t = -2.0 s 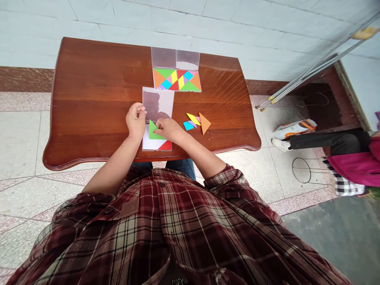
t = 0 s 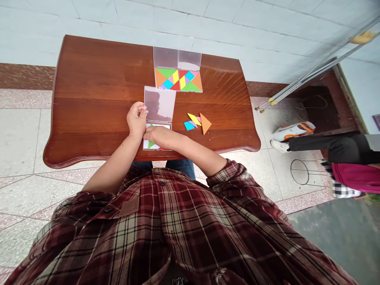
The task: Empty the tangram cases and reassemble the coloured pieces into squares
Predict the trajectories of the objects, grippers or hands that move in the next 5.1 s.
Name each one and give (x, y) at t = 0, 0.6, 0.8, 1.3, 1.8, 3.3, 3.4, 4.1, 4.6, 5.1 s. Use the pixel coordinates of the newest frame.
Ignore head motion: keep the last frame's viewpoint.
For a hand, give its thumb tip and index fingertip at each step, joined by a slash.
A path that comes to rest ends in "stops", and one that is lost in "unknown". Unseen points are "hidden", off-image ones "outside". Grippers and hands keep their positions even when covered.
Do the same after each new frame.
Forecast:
large orange triangle: (205, 123) (205, 123) (205, 123) (205, 123) (205, 122) (155, 127) stops
right hand: (148, 138)/(147, 143) (155, 141)/(153, 134) (154, 140)/(153, 134) (173, 126)/(170, 123) (203, 126)/(209, 121) (162, 132)/(159, 133) (162, 131)/(160, 132) (204, 120)/(200, 120) (195, 120)/(194, 117) (194, 115)/(193, 116)

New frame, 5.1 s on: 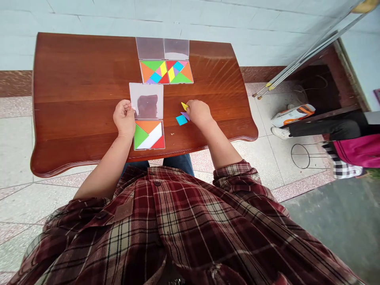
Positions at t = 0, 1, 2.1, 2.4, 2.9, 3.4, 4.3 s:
yellow parallelogram: (185, 107) hidden (161, 130) (162, 130) (161, 129) (159, 128) (162, 122)

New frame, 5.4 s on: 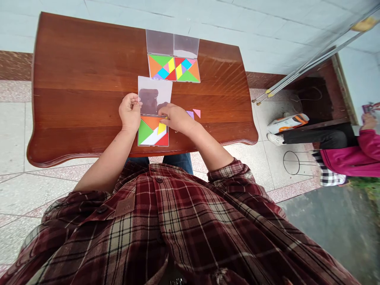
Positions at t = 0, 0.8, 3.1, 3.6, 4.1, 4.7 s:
blue square: (188, 118) (188, 118) hidden (154, 145) (154, 139) (154, 138)
right hand: (163, 120)/(160, 118) (168, 126)/(163, 125) unknown

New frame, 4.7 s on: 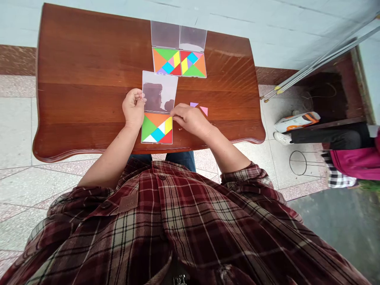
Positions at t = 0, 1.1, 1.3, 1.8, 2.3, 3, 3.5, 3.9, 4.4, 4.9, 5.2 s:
small purple triangle: (194, 105) (194, 105) (194, 105) (194, 105) (194, 105) (191, 108) (193, 108) (193, 109) (166, 120) (168, 123) (160, 125)
right hand: (174, 118)/(169, 121) (164, 135)/(158, 133) (166, 132)/(160, 129) (167, 132)/(162, 129) (199, 109)/(196, 105) (193, 110)/(188, 108) (193, 111)/(190, 107) (193, 112)/(191, 111) (168, 120)/(163, 119) (170, 126)/(165, 124) (163, 127)/(159, 125)

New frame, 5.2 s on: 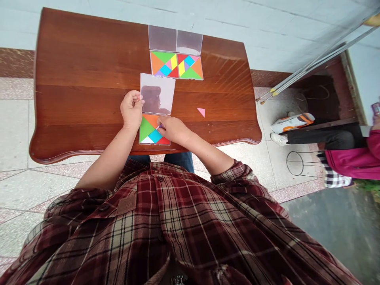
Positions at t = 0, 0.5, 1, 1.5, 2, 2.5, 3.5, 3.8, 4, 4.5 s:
small pink triangle: (202, 112) (202, 112) (202, 112) (202, 112) (202, 112) (201, 110) (148, 140) stops
right hand: (161, 128)/(158, 127) (169, 130)/(164, 129) (167, 130)/(163, 132) (158, 141)/(153, 139) (154, 144)/(152, 143) (196, 114)/(195, 111) (150, 138)/(149, 142) (148, 137)/(146, 142) (148, 136)/(147, 141) (152, 141)/(149, 142)

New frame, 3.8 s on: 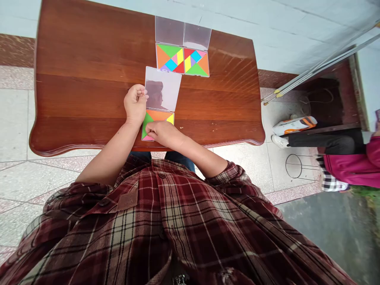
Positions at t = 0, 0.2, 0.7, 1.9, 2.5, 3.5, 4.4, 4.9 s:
clear plastic tangram case: (160, 107) (160, 107) (160, 107) (160, 106) (160, 106) (160, 107) (155, 111) (135, 93)
large green triangle: (146, 123) (146, 123) (146, 123) (146, 123) (146, 123) (146, 123) (146, 123) (131, 111)
large orange triangle: (159, 116) (159, 116) (159, 116) (159, 116) (159, 116) (159, 116) (159, 116) (141, 98)
yellow parallelogram: (171, 119) (171, 119) (171, 119) (171, 119) (171, 119) (171, 119) (171, 119) (157, 101)
blue square: (158, 132) (158, 132) (158, 132) (158, 132) (158, 132) (158, 132) (158, 132) (143, 115)
small purple triangle: (164, 124) (164, 124) (164, 124) (164, 124) (164, 124) (164, 124) (164, 124) (148, 106)
small pink triangle: (148, 138) (148, 138) (149, 137) (149, 137) (149, 137) (149, 137) (149, 137) (134, 122)
left hand: (146, 92)/(144, 90) (146, 91)/(144, 90) (147, 91)/(144, 92) (147, 91)/(144, 90) (147, 91)/(144, 90) (147, 92)/(144, 90) (143, 91)/(141, 90) (117, 71)/(114, 72)
right hand: (150, 133)/(148, 138) (151, 132)/(149, 137) (154, 137)/(151, 139) (158, 137)/(156, 137) (156, 136)/(154, 136) (152, 143)/(150, 138) (192, 121)/(188, 123) (191, 121)/(187, 124)

